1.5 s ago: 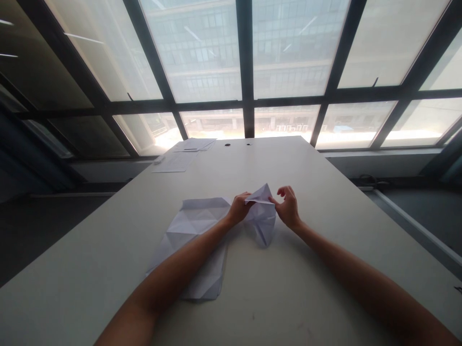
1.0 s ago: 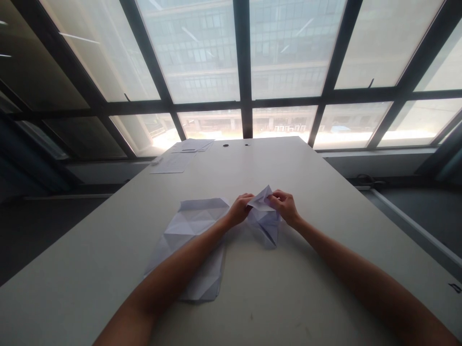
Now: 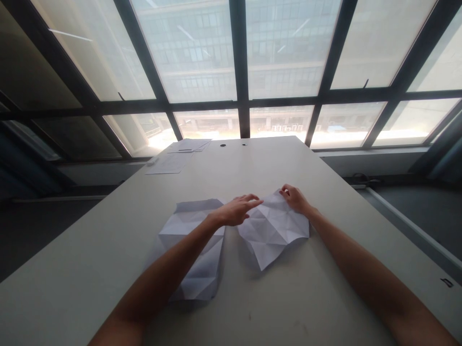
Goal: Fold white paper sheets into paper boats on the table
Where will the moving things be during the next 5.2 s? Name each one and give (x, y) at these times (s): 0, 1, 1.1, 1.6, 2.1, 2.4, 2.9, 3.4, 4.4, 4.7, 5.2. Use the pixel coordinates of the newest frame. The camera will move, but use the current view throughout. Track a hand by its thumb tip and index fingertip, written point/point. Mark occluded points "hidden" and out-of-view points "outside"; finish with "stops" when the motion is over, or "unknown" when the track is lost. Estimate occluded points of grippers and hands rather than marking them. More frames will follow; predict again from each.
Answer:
creased white paper sheet: (273, 228) (265, 208) (266, 208) (268, 211) (266, 217) (269, 216) (269, 217) (269, 216) (274, 210) stops
creased white paper sheet: (187, 242) (184, 240) (178, 241) (181, 242) (169, 245) stops
left hand: (249, 218)/(265, 203) (248, 192)/(251, 190) (242, 193)/(246, 190) (259, 194)/(263, 193) (262, 206)/(266, 195) (266, 211)/(266, 197) (266, 210)/(265, 196) (264, 211)/(266, 197) (269, 213)/(269, 198) unknown
right hand: (281, 191)/(281, 193) (265, 208)/(266, 197) (267, 208)/(267, 196) (269, 212)/(265, 202) (264, 249)/(258, 222) (272, 205)/(262, 207) (272, 198)/(272, 188) (262, 230)/(259, 206) (274, 208)/(272, 195) stops

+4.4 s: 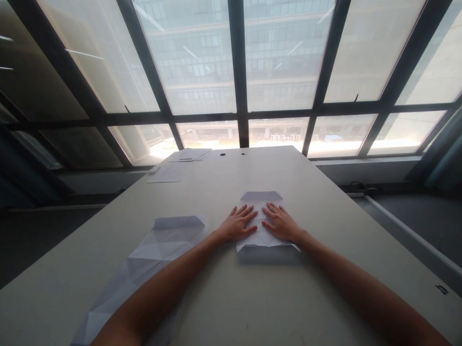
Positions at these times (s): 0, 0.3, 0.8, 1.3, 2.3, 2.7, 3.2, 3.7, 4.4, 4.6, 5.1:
creased white paper sheet: (263, 224) (263, 224) (264, 224) (264, 225) (262, 222) (260, 215) (256, 214) (253, 205) (257, 214) (258, 217) (256, 220)
right hand: (263, 222)/(262, 208) (263, 222)/(262, 208) (264, 222)/(263, 209) (266, 222)/(263, 209) (267, 219)/(266, 206) (268, 217)/(266, 208) (272, 205)/(273, 205) (274, 201)/(276, 204) (271, 210)/(272, 199) (269, 216)/(271, 199) (255, 220)/(253, 209)

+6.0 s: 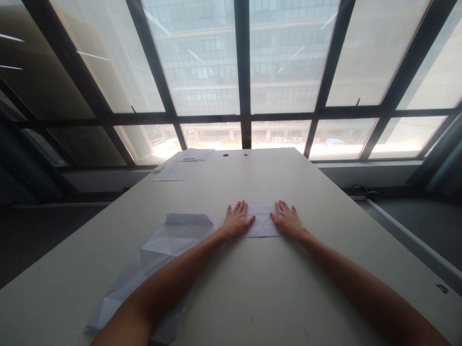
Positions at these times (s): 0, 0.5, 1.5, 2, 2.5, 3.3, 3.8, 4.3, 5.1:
left hand: (254, 217)/(248, 204) (262, 223)/(265, 211) (264, 227)/(262, 209) (265, 230)/(264, 209) (265, 229)/(265, 210) (265, 229)/(266, 210) (265, 229)/(264, 210) (264, 226)/(260, 209) (256, 219)/(254, 208)
right hand: (272, 214)/(276, 203) (265, 219)/(262, 208) (271, 214)/(275, 203) (264, 222)/(260, 208) (263, 220)/(265, 207) (263, 222)/(262, 208) (271, 216)/(273, 205) (275, 212)/(279, 200) (279, 206)/(282, 194)

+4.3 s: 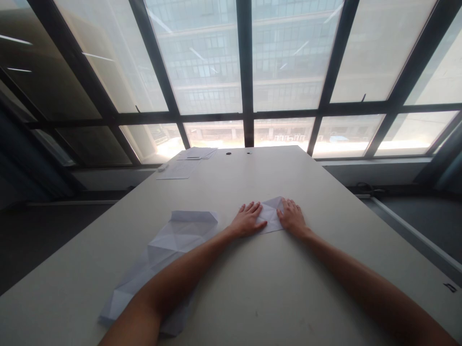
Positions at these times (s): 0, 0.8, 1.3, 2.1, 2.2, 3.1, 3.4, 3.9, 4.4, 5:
left hand: (267, 223)/(263, 206) (260, 216)/(258, 206) (248, 208)/(252, 200) (256, 212)/(262, 208) (262, 218)/(265, 209) (259, 217)/(257, 204) (255, 214)/(251, 202) (266, 222)/(267, 207) stops
right hand: (279, 209)/(283, 198) (282, 204)/(285, 192) (280, 203)/(281, 191) (268, 226)/(262, 226) (268, 216)/(265, 218) (269, 221)/(270, 207) (273, 219)/(275, 205) (267, 222)/(264, 208) (271, 217)/(275, 205) (266, 222)/(264, 208)

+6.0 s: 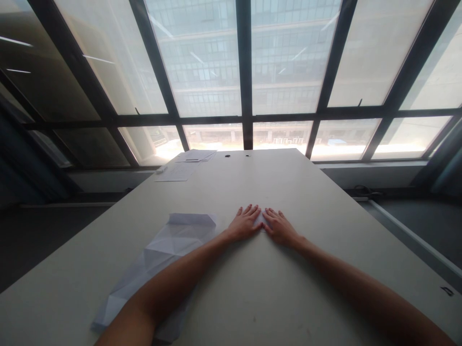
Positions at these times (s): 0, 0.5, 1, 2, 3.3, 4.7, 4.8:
left hand: (263, 224)/(262, 209) (257, 215)/(255, 205) (255, 215)/(255, 206) (255, 219)/(262, 213) (262, 224)/(262, 210) (256, 220)/(259, 208) (257, 219)/(260, 209)
right hand: (264, 224)/(262, 212) (265, 221)/(271, 209) (263, 226)/(266, 211) (284, 202)/(282, 211) (278, 212)/(279, 206) (265, 225)/(259, 222) (264, 224)/(259, 223)

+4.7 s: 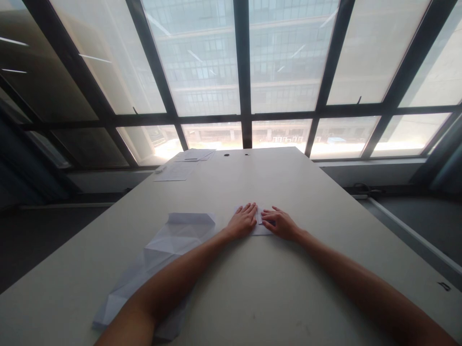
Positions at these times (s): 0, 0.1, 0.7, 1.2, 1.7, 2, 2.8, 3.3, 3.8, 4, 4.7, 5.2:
creased white paper sheet: (261, 221) (261, 221) (261, 224) (262, 222) (263, 222) (263, 226) (260, 227) (257, 221) (262, 222) (263, 222) (268, 225) (271, 229)
left hand: (255, 219)/(258, 207) (256, 218)/(259, 208) (261, 220)/(260, 206) (260, 221)/(258, 206) (259, 220)/(256, 205) (263, 225)/(261, 208) (259, 217)/(255, 206) (250, 209)/(249, 194) (255, 218)/(265, 206) (257, 220)/(264, 219) (261, 223)/(265, 212) (260, 227)/(269, 216)
right hand: (264, 223)/(258, 221) (264, 223)/(258, 221) (262, 223)/(257, 210) (266, 220)/(265, 207) (280, 208)/(275, 200) (267, 220)/(262, 208) (264, 223)/(259, 212) (266, 221)/(261, 210) (266, 220)/(263, 208) (267, 219)/(263, 208) (267, 219)/(264, 213) (271, 216)/(265, 209)

